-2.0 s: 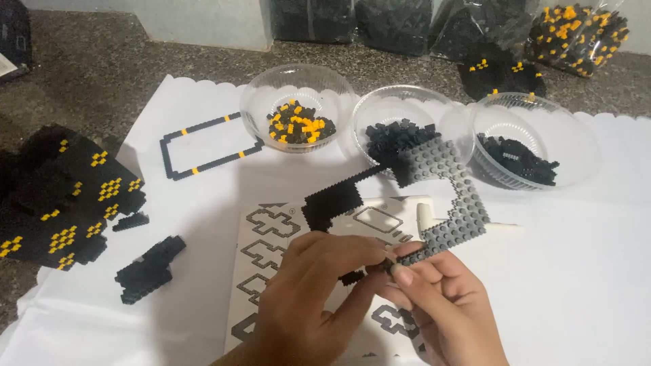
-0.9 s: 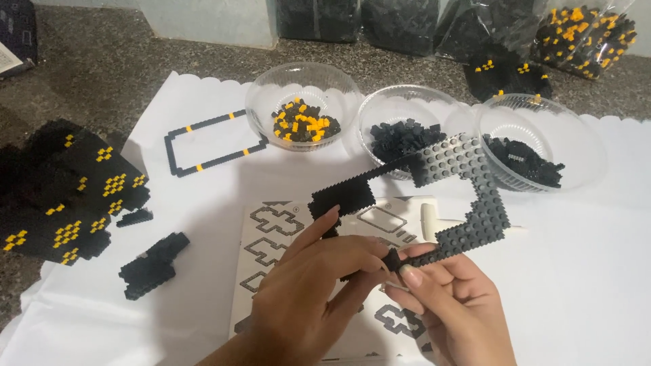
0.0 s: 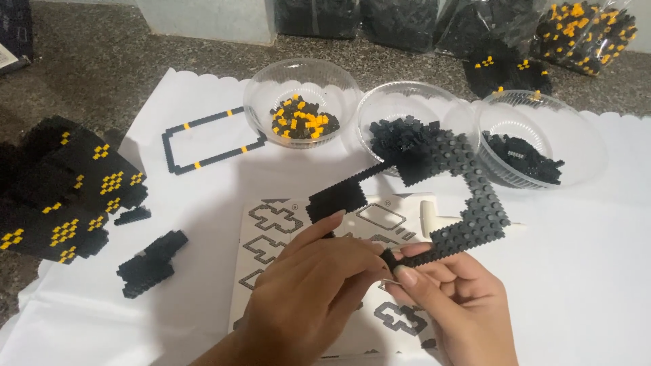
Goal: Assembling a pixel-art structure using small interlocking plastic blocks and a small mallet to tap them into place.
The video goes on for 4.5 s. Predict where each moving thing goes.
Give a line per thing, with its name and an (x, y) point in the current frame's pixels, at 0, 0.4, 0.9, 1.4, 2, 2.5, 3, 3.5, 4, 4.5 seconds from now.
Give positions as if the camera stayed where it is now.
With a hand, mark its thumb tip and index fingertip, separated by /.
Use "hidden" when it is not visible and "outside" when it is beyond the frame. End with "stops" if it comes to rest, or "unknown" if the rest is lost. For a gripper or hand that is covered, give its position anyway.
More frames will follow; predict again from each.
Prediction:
black rectangular block frame: (409, 201) (404, 201) (350, 260) (335, 280) (320, 276) stops
small white mallet: (446, 221) (446, 221) (446, 221) (446, 221) (399, 272) (370, 288) stops
left hand: (372, 267)/(375, 271) (373, 265)/(367, 263) (339, 218)/(335, 186) (321, 240)/(339, 211) (308, 228)/(324, 211) stops
right hand: (403, 272)/(407, 277) (396, 273)/(401, 277) (386, 279)/(365, 262) (484, 245)/(489, 210) (451, 260)/(445, 277) (431, 270)/(419, 286) (432, 267)/(423, 288) (429, 272)/(420, 288) (429, 269)/(424, 290) (429, 269)/(426, 287)

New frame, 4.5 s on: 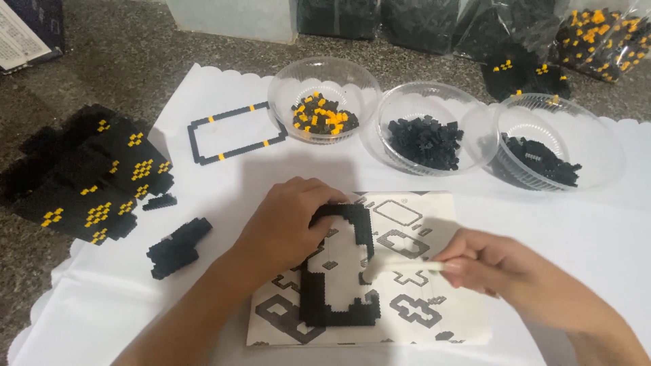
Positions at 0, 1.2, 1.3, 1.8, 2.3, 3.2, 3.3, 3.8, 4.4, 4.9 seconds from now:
black rectangular block frame: (339, 265) (338, 265) (338, 266) (338, 266) (338, 266) (337, 266) (337, 266) (337, 266) (338, 265) (343, 280)
small white mallet: (399, 266) (404, 217) (407, 207) (400, 266) (402, 293) (358, 307) (354, 308) (397, 268) (396, 264) (406, 218)
right hand: (446, 264)/(442, 281) (445, 230)/(441, 251) (450, 225)/(453, 250) (452, 269)/(442, 280) (450, 286)/(447, 294) (408, 306)/(399, 310) (407, 297)/(400, 313) (448, 266)/(455, 288) (448, 261)/(454, 285) (450, 230)/(450, 249)

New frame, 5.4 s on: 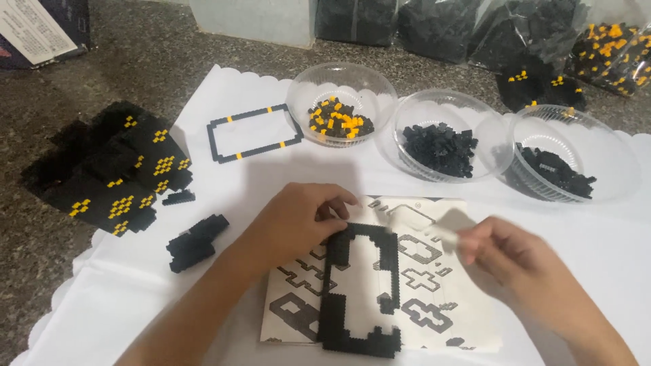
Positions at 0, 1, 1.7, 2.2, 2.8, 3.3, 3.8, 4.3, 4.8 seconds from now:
black rectangular block frame: (360, 290) (370, 301) (369, 302) (369, 303) (370, 304) (375, 311) (377, 294) (381, 245) (393, 229)
small white mallet: (422, 226) (391, 247) (418, 233) (420, 243) (398, 263) (488, 230) (475, 225) stops
left hand: (339, 225)/(355, 208) (337, 232)/(351, 224) (335, 232)/(353, 223) (337, 232)/(353, 224) (342, 235)/(353, 224) (352, 313)/(382, 242) (358, 271)/(383, 210) (361, 210)/(361, 167) (371, 213)/(366, 175)
right hand: (470, 242)/(463, 261) (437, 259)/(436, 280) (465, 254)/(459, 264) (468, 254)/(460, 275) (440, 278)/(440, 294) (542, 239)/(532, 225) (497, 228)/(482, 223) (483, 237)/(461, 235) (525, 211)/(509, 204)

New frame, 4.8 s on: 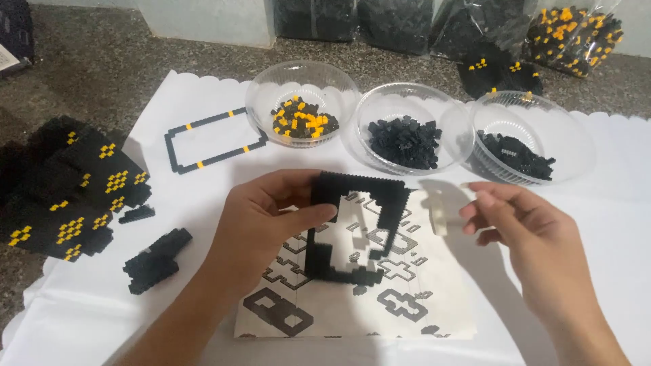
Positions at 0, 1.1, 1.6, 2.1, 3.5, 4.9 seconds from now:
black rectangular block frame: (355, 228) (354, 232) (359, 242) (376, 228) (364, 215) (331, 170)
left hand: (330, 214)/(324, 176) (334, 210)/(327, 172) (331, 207)/(332, 198) (350, 213)/(353, 203) (319, 168)/(330, 172) (295, 154)/(304, 146)
right hand: (483, 198)/(469, 193) (448, 221)/(430, 220) (412, 249)/(412, 256) (527, 157)/(516, 151) (528, 165)/(506, 160) (560, 163)/(524, 158)

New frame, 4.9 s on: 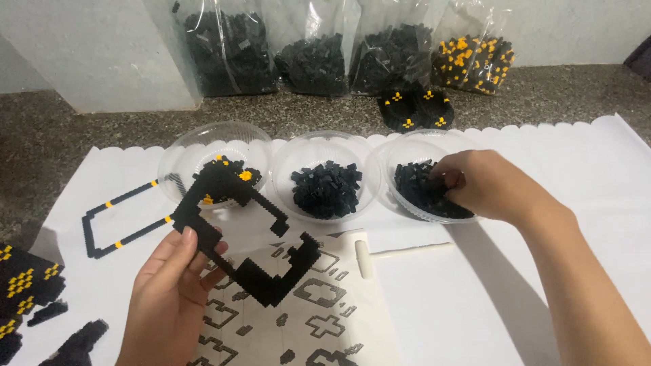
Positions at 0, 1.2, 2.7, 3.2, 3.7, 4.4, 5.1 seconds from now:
black rectangular block frame: (245, 233) (250, 231) (276, 353) (276, 353) (276, 353) (273, 356) (278, 357)
left hand: (191, 231)/(207, 217) (189, 231)/(205, 231) unknown
right hand: (464, 191)/(435, 188) (452, 175)/(428, 184) (391, 276)/(370, 252) (388, 280)/(364, 253) (391, 281)/(377, 248) (393, 281)/(385, 245) (405, 271)/(396, 255)

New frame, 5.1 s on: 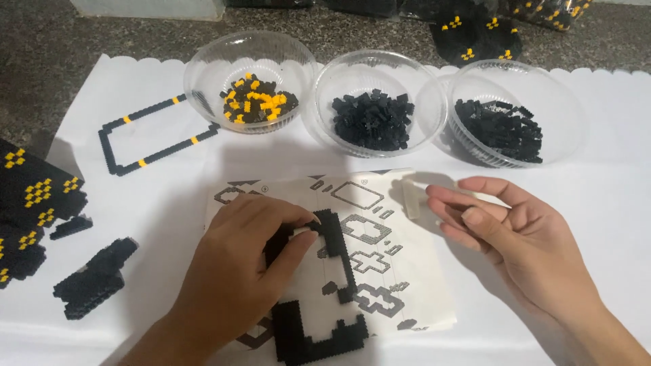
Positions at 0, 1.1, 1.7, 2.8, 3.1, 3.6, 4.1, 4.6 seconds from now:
black rectangular block frame: (314, 289) (311, 299) (304, 305) (309, 272) (308, 287) (309, 279) (309, 271) (334, 264)
small black block: hidden hidden (427, 229) (371, 284) (362, 302) (360, 302) (359, 296) (369, 287)
left hand: (309, 236)/(308, 223) (308, 248)/(313, 226) (298, 252)/(317, 231) (286, 216)/(293, 187) (293, 233)/(301, 198) (287, 227)/(285, 180) (291, 228)/(279, 196) (333, 269)/(336, 226)
right hand: (471, 211)/(458, 194) (476, 199)/(467, 194) (437, 243)/(421, 214) (378, 297)/(366, 273) (370, 316)/(361, 285) (375, 308)/(354, 283) (377, 301)/(355, 283) (381, 291)/(367, 288)

